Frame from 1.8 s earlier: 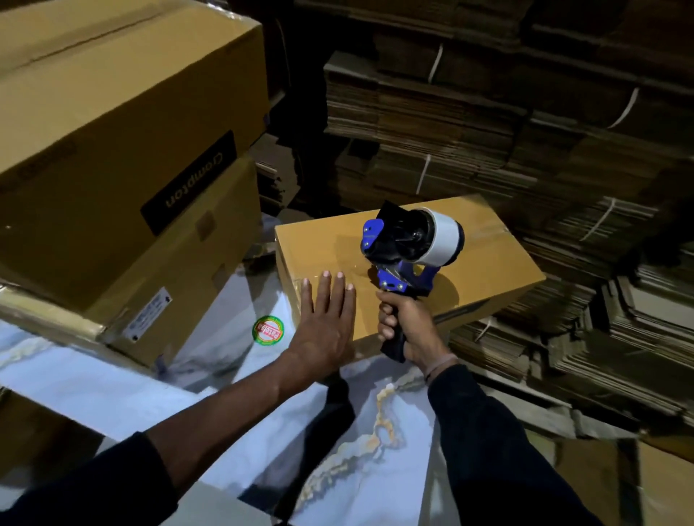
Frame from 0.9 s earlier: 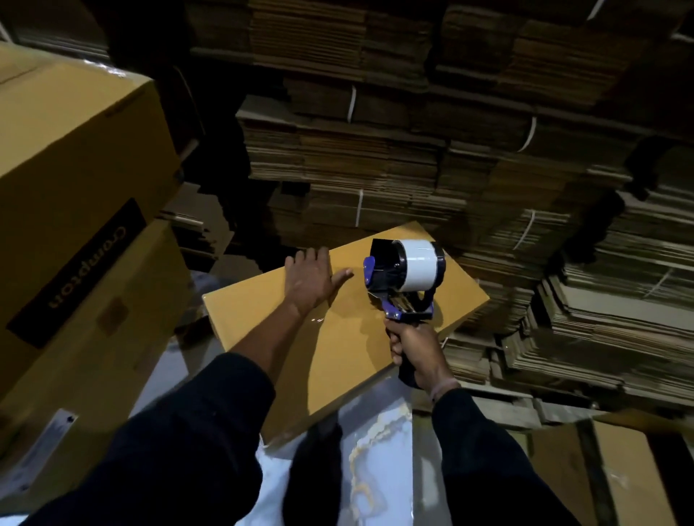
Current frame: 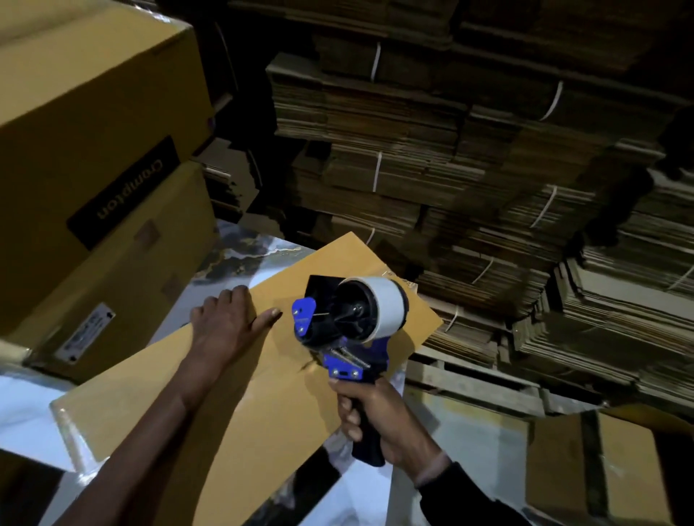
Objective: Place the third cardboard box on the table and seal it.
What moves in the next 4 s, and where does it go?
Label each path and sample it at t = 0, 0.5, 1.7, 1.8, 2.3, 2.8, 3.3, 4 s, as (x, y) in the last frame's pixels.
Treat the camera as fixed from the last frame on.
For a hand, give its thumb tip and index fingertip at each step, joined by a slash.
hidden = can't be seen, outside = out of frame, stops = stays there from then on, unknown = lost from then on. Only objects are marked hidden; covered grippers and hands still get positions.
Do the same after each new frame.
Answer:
long plain brown cardboard box: (266, 385) (275, 395) (285, 384) (286, 384) (278, 383) (279, 380) (270, 388) (266, 382)
blue and black tape dispenser: (349, 338) (404, 235) (383, 218) (383, 219) (389, 232) (393, 238) (400, 246) (420, 267)
left hand: (276, 308)/(240, 297) (330, 287)/(301, 276) (355, 260)/(345, 229) (355, 260)/(347, 234) (365, 264)/(352, 241) (354, 248)/(353, 242) stops
right hand: (328, 386)/(348, 408) (385, 272)/(393, 279) (376, 254)/(381, 256) (376, 255)/(382, 258) (381, 267)/(387, 270) (390, 280)/(390, 279) (402, 294)/(404, 290) (422, 316)/(422, 312)

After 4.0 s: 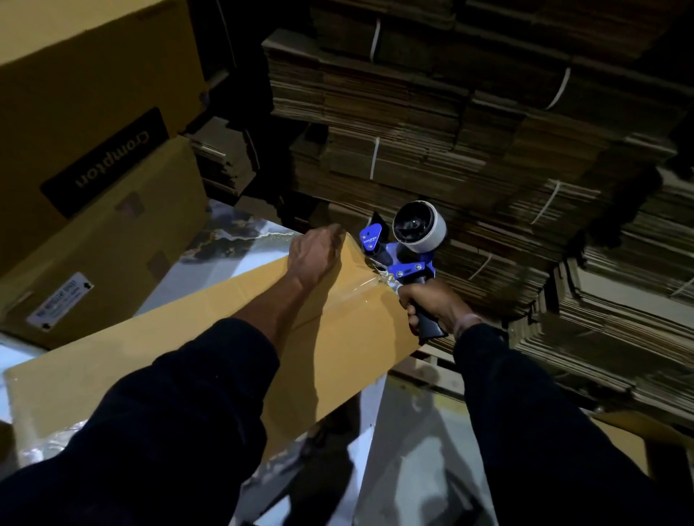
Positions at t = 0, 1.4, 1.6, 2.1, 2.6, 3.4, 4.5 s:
long plain brown cardboard box: (244, 363) (225, 357) (209, 350) (177, 349) (180, 341) (175, 350) (171, 351)
blue and black tape dispenser: (404, 255) (429, 291) (405, 276) (370, 256) (370, 254) (386, 267) (409, 306)
left hand: (338, 231)/(340, 230) (326, 227)/(328, 221) (303, 218)/(305, 215) (261, 214)/(269, 203) (311, 210)/(311, 210) (306, 227)/(304, 231) (306, 228)/(304, 236)
right hand: (403, 305)/(404, 301) (400, 322)/(407, 328) (377, 306)/(388, 317) (348, 289)/(360, 297) (348, 289)/(362, 297) (365, 306)/(375, 312) (389, 347)/(399, 357)

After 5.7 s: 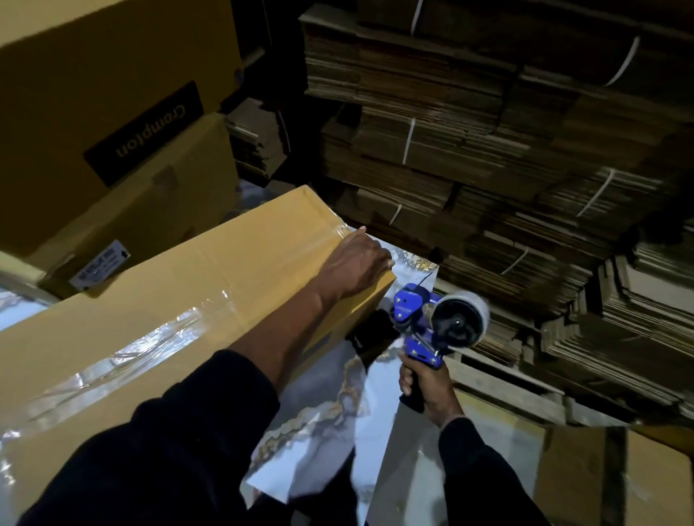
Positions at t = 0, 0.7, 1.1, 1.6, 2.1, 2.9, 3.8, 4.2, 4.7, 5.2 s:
long plain brown cardboard box: (201, 331) (209, 325) (215, 320) (221, 312) (223, 313) (223, 311) (229, 302) (224, 305) (222, 304) (221, 296)
blue and black tape dispenser: (434, 325) (416, 328) (416, 326) (416, 322) (415, 317) (429, 323) (405, 274) stops
left hand: (390, 257)/(380, 265) (390, 258)/(375, 270) (390, 259)/(373, 268) (388, 257)/(372, 269) (387, 257)/(371, 270) (388, 256)/(371, 270) (395, 260)/(376, 267) (394, 270)/(380, 266) (389, 285)/(390, 251) (373, 281)/(387, 242)
right hand: (396, 358)/(408, 372) (384, 352)/(394, 371) (382, 349)/(401, 369) (403, 354)/(412, 334) (434, 341)/(438, 323) (416, 362)/(424, 367) (384, 301)/(380, 306) (376, 298)/(379, 311) (411, 246)/(396, 253) (403, 251)/(380, 245)

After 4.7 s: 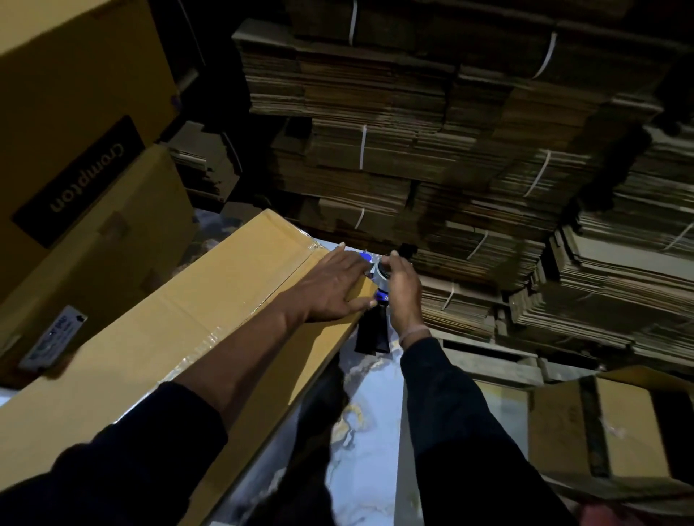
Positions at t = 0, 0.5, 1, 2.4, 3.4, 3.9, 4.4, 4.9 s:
long plain brown cardboard box: (206, 352) (203, 344) (215, 353) (233, 356) (240, 344) (230, 351) (187, 395) (177, 397)
left hand: (376, 298)/(369, 263) (360, 298)/(365, 255) (300, 248)/(299, 215) (260, 234)/(245, 212) (256, 220)/(240, 195) (269, 262)/(266, 228) (251, 328)/(249, 282) (181, 426)/(186, 364)
right hand: (389, 255)/(375, 263) (382, 260)/(357, 257) (343, 257)/(340, 264) (328, 248)/(338, 265) (329, 240)/(350, 226) (332, 249)/(366, 238) (249, 367)/(290, 333) (252, 359)/(283, 325)

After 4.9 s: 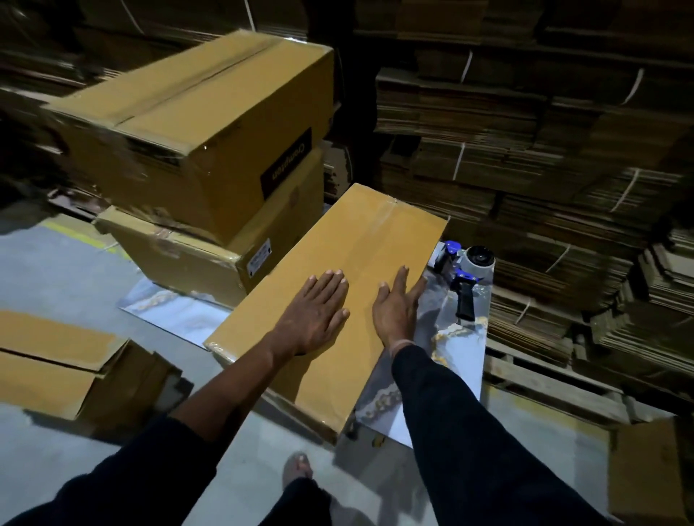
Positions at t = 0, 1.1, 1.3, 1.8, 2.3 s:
long plain brown cardboard box: (336, 298) (342, 266) (340, 264) (330, 260) (320, 235)
left hand: (346, 309)/(345, 277) (361, 263)/(361, 241) (350, 271)/(356, 246) (295, 303)/(304, 275) (288, 277)/(293, 268)
right hand: (385, 283)/(406, 266) (381, 263)/(398, 247) (365, 291)/(383, 271) (330, 325)/(357, 299) (325, 293)/(348, 271)

